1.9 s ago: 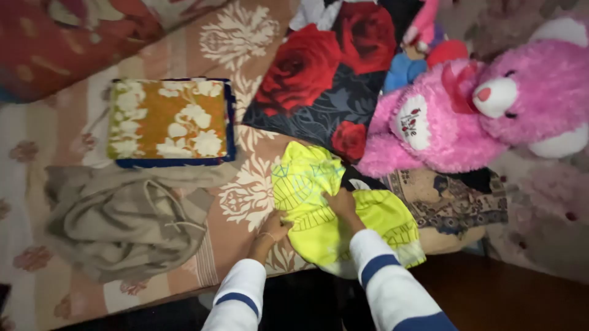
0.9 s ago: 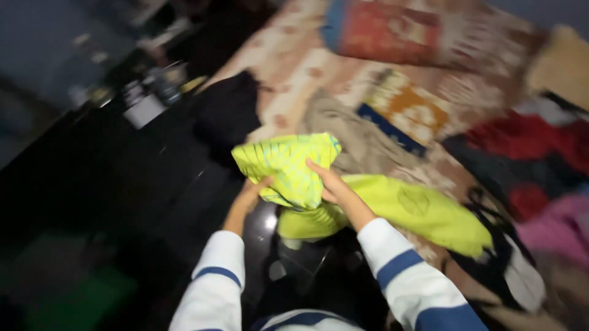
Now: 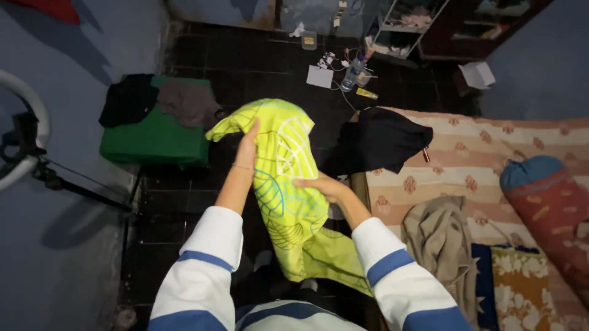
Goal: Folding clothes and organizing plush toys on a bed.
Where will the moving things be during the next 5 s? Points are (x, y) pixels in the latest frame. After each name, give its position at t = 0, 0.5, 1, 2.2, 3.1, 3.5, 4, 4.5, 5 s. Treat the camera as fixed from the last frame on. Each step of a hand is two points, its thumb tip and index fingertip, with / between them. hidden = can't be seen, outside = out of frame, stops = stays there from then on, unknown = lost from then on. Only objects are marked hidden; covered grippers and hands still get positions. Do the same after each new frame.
neon yellow leaf-print cloth: (287, 179) (307, 180) (312, 194) (283, 171) (276, 157) (279, 125) (285, 117) (301, 139) (274, 159)
left hand: (258, 119)/(276, 121) (281, 135)/(291, 134) (284, 159)/(292, 156) (227, 111)/(235, 104) (241, 124)/(252, 125) (241, 90)/(250, 91) (250, 127)/(255, 112) (243, 92)/(254, 90) (218, 102)/(227, 101)
right hand: (297, 184)/(288, 171) (317, 114)/(298, 125) (310, 135)/(302, 140) (311, 90)/(303, 93) (317, 109)/(311, 109) (329, 107)/(320, 100) (347, 77)/(329, 79) (370, 104)/(338, 92) (338, 140)/(322, 141)

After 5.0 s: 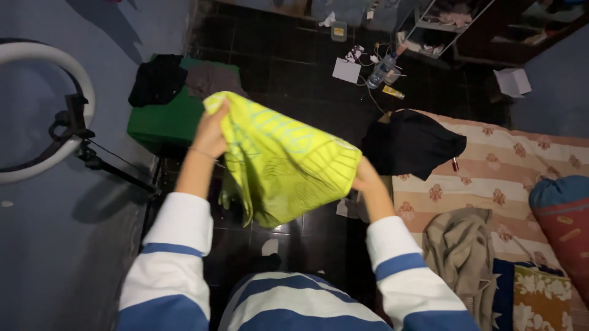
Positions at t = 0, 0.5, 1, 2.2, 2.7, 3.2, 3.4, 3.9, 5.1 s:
neon yellow leaf-print cloth: (281, 161) (279, 146) (298, 141) (293, 194) (315, 155) (318, 153) (317, 159) (318, 155) (319, 165)
left hand: (226, 101)/(236, 99) (233, 129)/(232, 111) (224, 110)/(217, 101) (233, 180)/(240, 170) (244, 121)/(243, 104) (246, 144)/(255, 132) (255, 155)/(255, 147) (226, 118)/(226, 111) (320, 145)/(322, 136)
right hand: (349, 145)/(332, 145) (385, 114)/(375, 114) (396, 104)/(392, 106) (377, 166)/(370, 167) (423, 115)/(420, 120) (402, 148)/(396, 135) (402, 145)/(401, 138) (424, 144)/(426, 144) (329, 143)/(332, 137)

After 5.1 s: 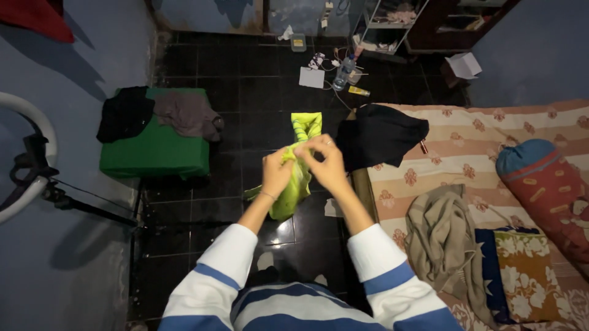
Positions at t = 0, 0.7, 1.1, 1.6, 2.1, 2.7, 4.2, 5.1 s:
neon yellow leaf-print cloth: (294, 175) (291, 170) (285, 159) (289, 160) (273, 170) (288, 186) (340, 175) (364, 174)
left hand: (293, 155)/(294, 146) (254, 133)/(256, 129) (248, 123)/(249, 122) (257, 128)/(255, 122) (272, 139)/(274, 132) (260, 173)/(252, 163) (300, 191)/(299, 184) (318, 203)/(323, 200)
right hand: (300, 152)/(302, 145) (340, 138)/(337, 134) (338, 139)/(333, 133) (347, 140)/(342, 135) (292, 148)/(295, 136) (284, 151)/(279, 142) (351, 143)/(347, 137) (390, 98)/(393, 91)

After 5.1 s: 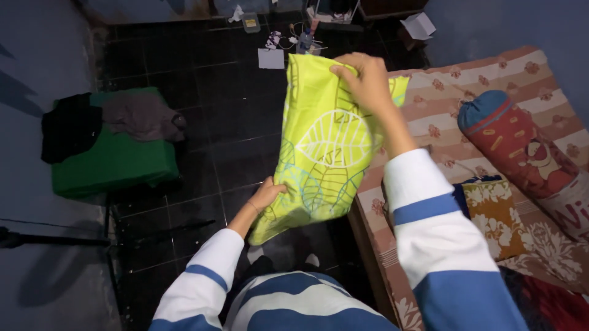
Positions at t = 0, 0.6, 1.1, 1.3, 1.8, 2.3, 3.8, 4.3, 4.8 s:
neon yellow leaf-print cloth: (324, 152) (278, 191) (269, 169) (275, 169) (290, 174) (282, 160) (337, 153) (322, 152) (313, 165)
left hand: (286, 188)/(292, 184) (270, 162)/(275, 161) (242, 149)/(248, 143) (244, 158)/(246, 151) (263, 162)/(263, 148) (264, 142)/(263, 138) (310, 157)/(311, 141) (305, 108)/(307, 107) (281, 140)/(287, 135)
right hand: (332, 70)/(334, 62) (316, 185)/(297, 193) (306, 169)/(302, 162) (309, 146)/(302, 144) (326, 125)/(319, 127) (323, 153)/(318, 151) (388, 112)/(374, 111) (374, 144)/(365, 132) (361, 126)/(353, 127)

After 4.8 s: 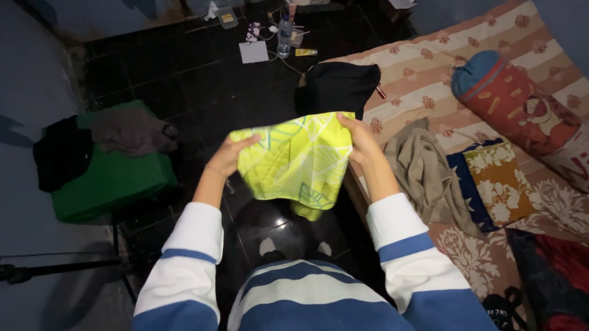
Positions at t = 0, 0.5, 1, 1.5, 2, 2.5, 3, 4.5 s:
neon yellow leaf-print cloth: (296, 161) (290, 151) (303, 160) (355, 149) (483, 173) (580, 246) outside (485, 229)
left hand: (259, 141)/(265, 135) (259, 135)/(261, 122) (276, 128)/(279, 124) (333, 114)/(314, 77) (459, 125)/(479, 107) (572, 197)/(586, 177) outside (467, 253)/(488, 242)
right hand: (339, 115)/(331, 116) (336, 137)/(331, 126) (361, 131)/(357, 126) (419, 151)/(424, 147) (579, 185)/(582, 185) outside outside (506, 277)/(533, 293)

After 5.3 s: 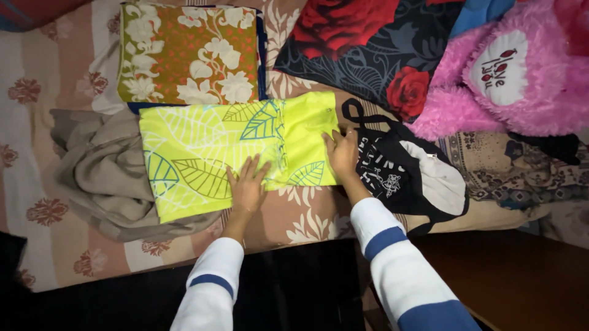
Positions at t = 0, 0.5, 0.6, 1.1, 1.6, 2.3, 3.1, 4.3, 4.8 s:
neon yellow leaf-print cloth: (239, 154) (240, 162) (242, 163) (284, 183) (275, 184) (271, 193) (228, 185) (220, 133) (159, 77)
left hand: (263, 187)/(268, 162) (290, 194)/(271, 163) (295, 195)/(274, 164) (336, 219)/(314, 192) (299, 215)/(310, 208) (305, 234)/(292, 225) (236, 220)/(246, 213) (182, 152)/(175, 137) (116, 80)/(86, 67)
right hand: (324, 135)/(331, 132) (310, 150)/(337, 133) (310, 152)/(317, 144) (321, 180)/(340, 157) (312, 173)/(322, 154) (311, 187)/(328, 169) (217, 185)/(230, 159) (260, 110)/(262, 109) (201, 79)/(219, 86)

